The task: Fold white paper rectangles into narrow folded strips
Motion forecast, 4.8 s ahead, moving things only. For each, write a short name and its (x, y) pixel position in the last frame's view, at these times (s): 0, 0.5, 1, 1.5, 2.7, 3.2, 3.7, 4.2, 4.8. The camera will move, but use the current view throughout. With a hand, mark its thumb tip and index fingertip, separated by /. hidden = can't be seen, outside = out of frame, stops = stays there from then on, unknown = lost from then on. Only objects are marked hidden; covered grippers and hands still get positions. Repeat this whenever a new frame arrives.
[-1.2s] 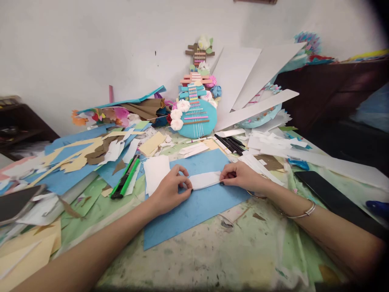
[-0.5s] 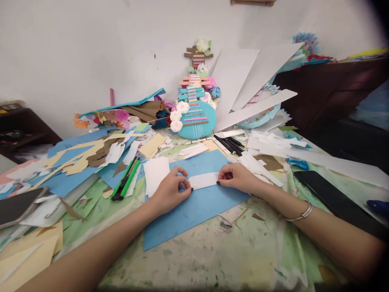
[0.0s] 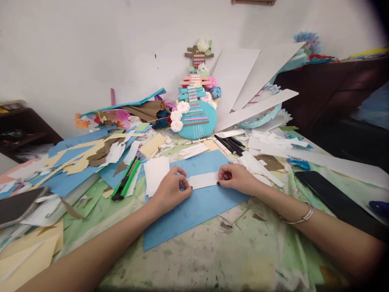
left hand: (189, 187)/(188, 192) (189, 188)/(188, 192) (189, 189)/(188, 188) (190, 186)/(189, 191) (192, 202)/(193, 198) (193, 204)/(196, 200) (204, 211)/(201, 191) (203, 210)/(200, 191) (200, 207)/(194, 195)
right hand: (221, 183)/(221, 182) (222, 183)/(216, 184) (222, 182)/(216, 184) (222, 182)/(216, 184) (223, 189)/(225, 196) (228, 198)/(215, 188) (221, 200)/(219, 197) (225, 195)/(222, 195) (224, 194)/(222, 196)

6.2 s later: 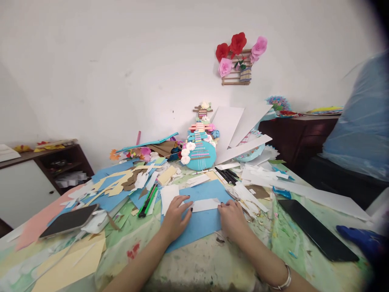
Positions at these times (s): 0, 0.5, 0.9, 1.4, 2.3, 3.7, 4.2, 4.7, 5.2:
white paper rectangle folded into a strip: (205, 204) (204, 202) (211, 209) (210, 207) (202, 213) (203, 209) (201, 208) stops
left hand: (189, 209)/(195, 205) (187, 213)/(196, 207) (195, 224)/(206, 217) (194, 214)/(202, 210) (193, 211)/(197, 199) (194, 200)/(194, 194) (192, 199)/(192, 193) (192, 204)/(193, 202) (188, 207)/(191, 208)
right hand: (225, 213)/(220, 213) (224, 210)/(215, 200) (223, 201)/(217, 197) (213, 222)/(213, 222) (209, 229)/(209, 223) (212, 199)/(213, 200) (208, 223)/(209, 213) (217, 208)/(214, 207) (212, 208)/(209, 210)

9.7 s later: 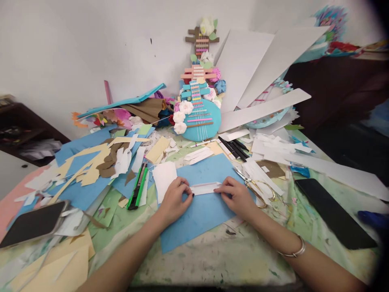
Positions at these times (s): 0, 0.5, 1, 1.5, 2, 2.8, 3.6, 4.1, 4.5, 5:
left hand: (190, 193)/(191, 195) (190, 193)/(192, 193) (191, 196)/(199, 194) (193, 205)/(200, 195) (191, 205)/(202, 192) (190, 204)/(198, 194) (194, 200)/(198, 196) (198, 195)/(196, 199) (198, 190)/(197, 194) (194, 189)/(197, 190)
right hand: (223, 192)/(214, 192) (221, 199)/(216, 198) (217, 206)/(204, 194) (218, 206)/(206, 193) (219, 204)/(206, 192) (229, 203)/(220, 192) (228, 199)/(220, 195) (219, 190)/(222, 194) (223, 185)/(223, 187) (222, 184)/(220, 187)

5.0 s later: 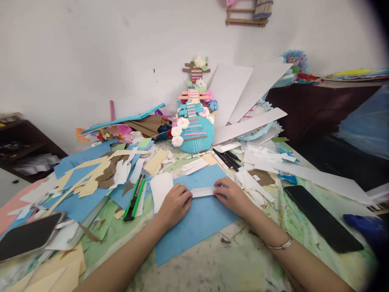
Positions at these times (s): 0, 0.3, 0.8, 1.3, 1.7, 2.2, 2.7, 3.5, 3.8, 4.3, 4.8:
left hand: (190, 197)/(192, 199) (190, 198)/(193, 199) (192, 199)/(196, 200) (194, 200)/(199, 198) (193, 198)/(197, 199) (191, 194)/(192, 196) (192, 195)/(196, 195) (191, 196)/(193, 194) (194, 198)/(198, 197) (198, 199)/(199, 200) (195, 195)/(199, 199)
right hand: (216, 192)/(214, 195) (217, 193)/(214, 196) (218, 194)/(215, 196) (219, 194)/(213, 194) (219, 194)/(215, 195) (217, 190)/(217, 192) (217, 192)/(214, 191) (214, 193)/(215, 190) (213, 191)/(215, 187) stops

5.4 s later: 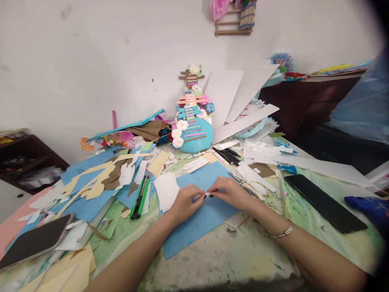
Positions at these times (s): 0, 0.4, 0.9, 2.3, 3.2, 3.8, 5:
white paper rectangle folded into a strip: (207, 194) (206, 192) (206, 195) (207, 187) (201, 173) (205, 165) (199, 166)
left hand: (204, 195)/(208, 196) (202, 193)/(206, 194) (205, 196)/(208, 199) (197, 188)/(199, 193) (186, 181)/(189, 182) (193, 170)/(190, 167) (159, 177)/(158, 173)
right hand: (211, 193)/(207, 194) (211, 190)/(209, 194) (211, 195)/(207, 198) (222, 182)/(218, 187) (228, 173)/(222, 173) (225, 177)/(220, 179) (223, 182)/(217, 182)

